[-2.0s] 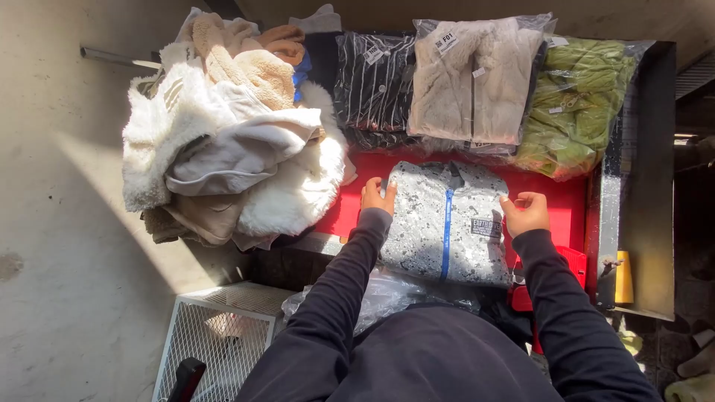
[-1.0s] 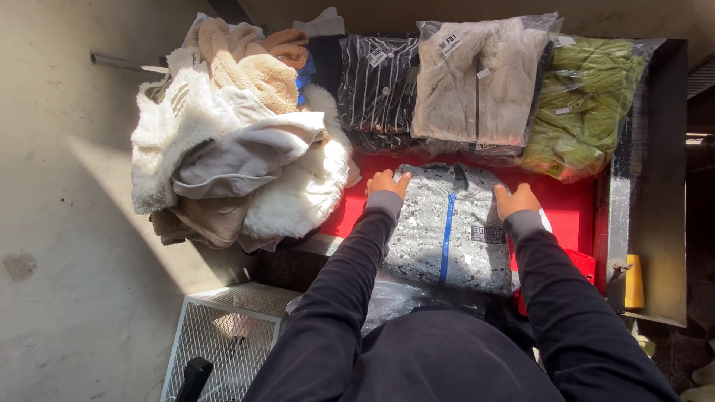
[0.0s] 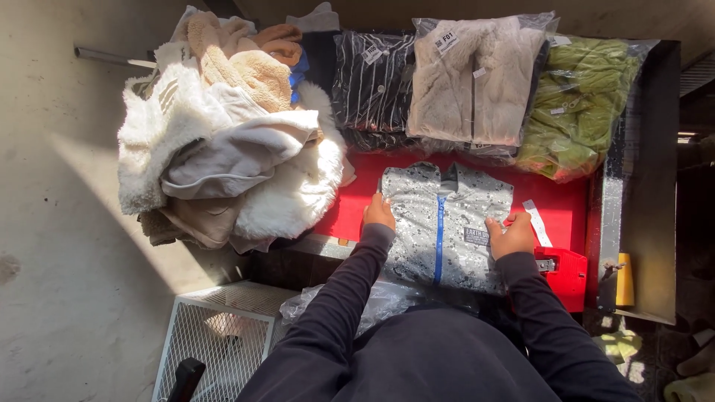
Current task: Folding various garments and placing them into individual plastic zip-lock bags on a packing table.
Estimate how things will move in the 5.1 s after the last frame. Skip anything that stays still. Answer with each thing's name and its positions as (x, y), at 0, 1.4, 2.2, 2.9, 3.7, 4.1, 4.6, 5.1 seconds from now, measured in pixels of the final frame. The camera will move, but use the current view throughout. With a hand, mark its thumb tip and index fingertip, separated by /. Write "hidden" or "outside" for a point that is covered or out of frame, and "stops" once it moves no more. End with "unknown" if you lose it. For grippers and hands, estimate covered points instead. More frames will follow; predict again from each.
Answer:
clear plastic bag: hidden hidden (391, 253) (460, 209) (451, 218) (456, 219) (451, 221) (451, 224)
left hand: (387, 201)/(383, 198) (386, 262)/(385, 261) (381, 288)/(391, 278) (388, 265)/(392, 266) (378, 150)/(374, 171) (407, 207)/(390, 200) (404, 185)/(397, 182) (398, 156)/(397, 164)
right hand: (489, 223)/(510, 222) (439, 250)/(447, 229) (434, 233)/(437, 243) (543, 176)/(538, 192) (499, 188)/(498, 199) (506, 200)/(523, 201) (514, 179)/(514, 186) (518, 167)/(515, 173)

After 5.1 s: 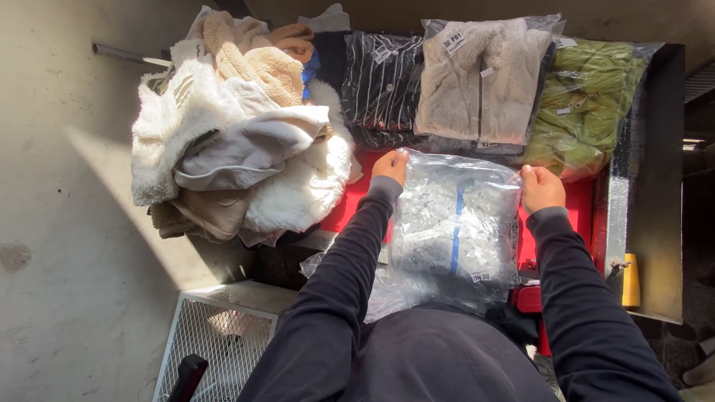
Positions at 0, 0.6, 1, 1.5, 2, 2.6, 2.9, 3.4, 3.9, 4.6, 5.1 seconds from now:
gray speckled jacket with blue zipper: (457, 221) (457, 221) (457, 221) (466, 216) (503, 212) (498, 205) (497, 211) (508, 264) (466, 228) (454, 250) (443, 222)
clear plastic bag: (457, 223) (454, 223) (460, 221) (411, 206) (429, 218) (412, 207) (412, 198) (427, 188) (420, 193) (415, 193) (434, 194)
left hand: (406, 156)/(404, 164) (394, 159)/(369, 157) (429, 203)/(420, 195) (419, 279)/(403, 221) (406, 270)/(402, 258) (393, 234)/(397, 241) (402, 240)/(395, 206) (433, 247)/(440, 189) (407, 240)/(416, 224) (420, 228)/(435, 203) (422, 243)/(424, 228)
right hand: (524, 167)/(521, 173) (503, 190)/(524, 186) (514, 204)/(532, 204) (480, 216)/(517, 212) (514, 208)/(525, 196) (487, 208)/(508, 187) (499, 211)/(517, 200) (510, 261)/(503, 240) (476, 248)/(485, 225) (457, 276)/(441, 257) (431, 242)/(474, 211)

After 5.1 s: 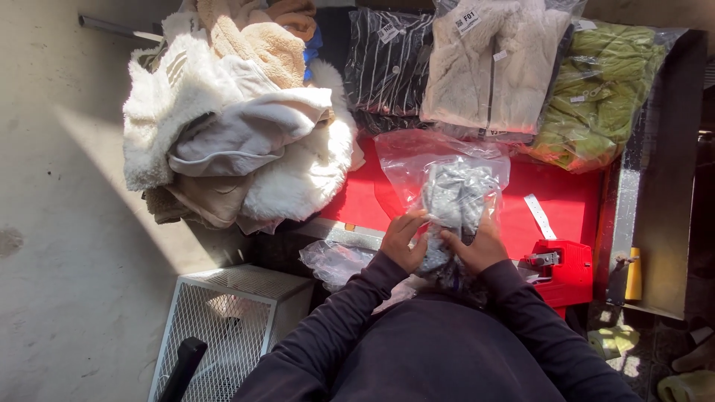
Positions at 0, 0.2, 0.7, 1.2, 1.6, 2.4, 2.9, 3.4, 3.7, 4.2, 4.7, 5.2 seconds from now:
gray speckled jacket with blue zipper: (456, 218) (448, 221) (445, 224) (444, 221) (449, 222) (444, 220) (442, 213) (449, 204) stops
clear plastic bag: (441, 184) (440, 186) (436, 189) (438, 196) (443, 200) (444, 208) (442, 207) (449, 202) stops
left hand: (428, 234)/(430, 220) (433, 236)/(417, 225) (427, 222)/(422, 203) (426, 245)/(415, 215) (414, 247)/(386, 215) (400, 233)/(384, 210) (401, 221)/(389, 208) (448, 235)/(457, 227) (422, 242)/(431, 228) (411, 251)/(387, 215) (399, 241)/(393, 222) (399, 234)/(392, 220)
right hand: (436, 234)/(481, 203) (463, 224)/(473, 200) (463, 236)/(469, 220) (447, 233)/(466, 191) (475, 259)/(468, 253) (488, 244)/(503, 221) (495, 230)/(504, 224) (493, 215)/(486, 194) (471, 179)/(482, 190) (458, 235)/(467, 215) (471, 286)/(472, 271) (488, 233)/(502, 221)

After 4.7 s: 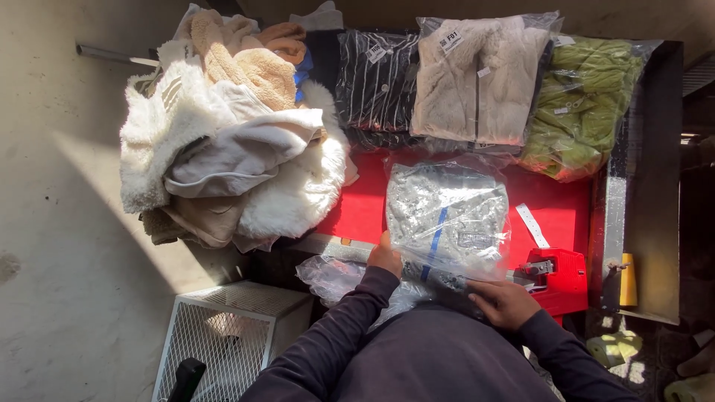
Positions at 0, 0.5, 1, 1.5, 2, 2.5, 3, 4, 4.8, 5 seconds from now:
left hand: (395, 253)/(388, 234) (395, 245)/(387, 232) (402, 253)/(381, 228) (403, 245)/(382, 233) (399, 254)/(381, 224) (392, 257)/(395, 240) (400, 235)/(395, 256) (399, 258)/(392, 258) (401, 259)/(396, 261) (404, 261)/(399, 259)
right hand: (466, 295)/(466, 280) (482, 242)/(494, 229) (475, 260)/(500, 236) (477, 253)/(494, 249) (467, 280)/(483, 246) (480, 255)/(491, 251) (486, 244)/(499, 248) (444, 267)/(453, 241) (459, 258)/(453, 233) (466, 258)/(467, 245)

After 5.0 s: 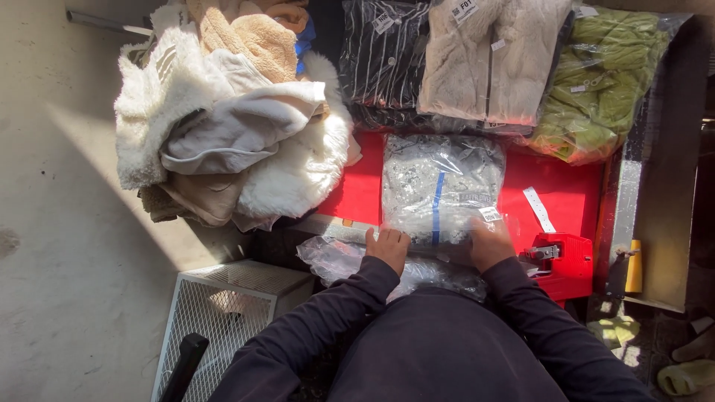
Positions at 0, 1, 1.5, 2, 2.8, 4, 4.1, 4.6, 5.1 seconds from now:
gray speckled jacket with blue zipper: (442, 192) (443, 191) (443, 189) (442, 192) (439, 192) (510, 168) (482, 176) (456, 198) (457, 193)
clear plastic bag: (442, 192) (444, 191) (443, 190) (442, 194) (439, 200) (510, 176) (482, 182) (456, 201) (456, 198)
left hand: (407, 244)/(402, 242) (440, 255)/(444, 224) (435, 225)/(436, 219) (438, 243)/(439, 227) (385, 259)/(390, 258) (397, 186)/(414, 183) (401, 185)/(412, 186) (405, 239)/(387, 214) (404, 237)/(405, 224)
right hand: (469, 242)/(471, 228) (448, 220)/(452, 223) (454, 240)/(453, 234) (454, 272)/(456, 265) (492, 282)/(488, 262) (466, 211)/(482, 198) (426, 215)/(438, 198) (475, 247)/(478, 232) (480, 267)/(475, 254)

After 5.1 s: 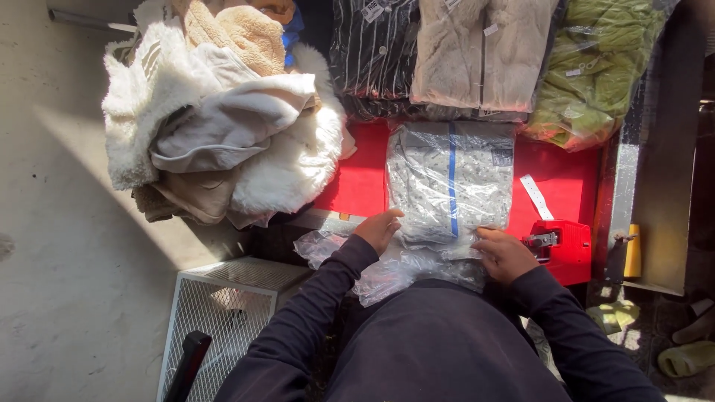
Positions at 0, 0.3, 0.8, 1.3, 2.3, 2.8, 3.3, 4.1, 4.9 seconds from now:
gray speckled jacket with blue zipper: (451, 184) (451, 184) (450, 180) (452, 181) (466, 179) (453, 186) stops
clear plastic bag: (451, 188) (452, 184) (450, 181) (451, 181) (466, 179) (453, 186) stops
red label gun: (560, 251) (560, 251) (560, 251) (560, 251) (560, 251) (560, 251) (556, 254) (457, 187) (563, 216)
left hand: (400, 229)/(401, 215) (396, 241)/(400, 232) (392, 229)/(393, 226) (395, 210)/(386, 211) (401, 175)/(396, 198) (451, 238)/(444, 194) (448, 240)/(441, 196) (443, 240)/(407, 181) (455, 213)/(448, 181)
right hand: (477, 256)/(472, 244) (499, 239)/(496, 233) (502, 214)/(498, 223) (489, 211)/(498, 215) (410, 201)/(416, 189) (467, 232)/(477, 205) (546, 296)/(576, 289) (456, 222)/(467, 225) (540, 251)/(577, 252)

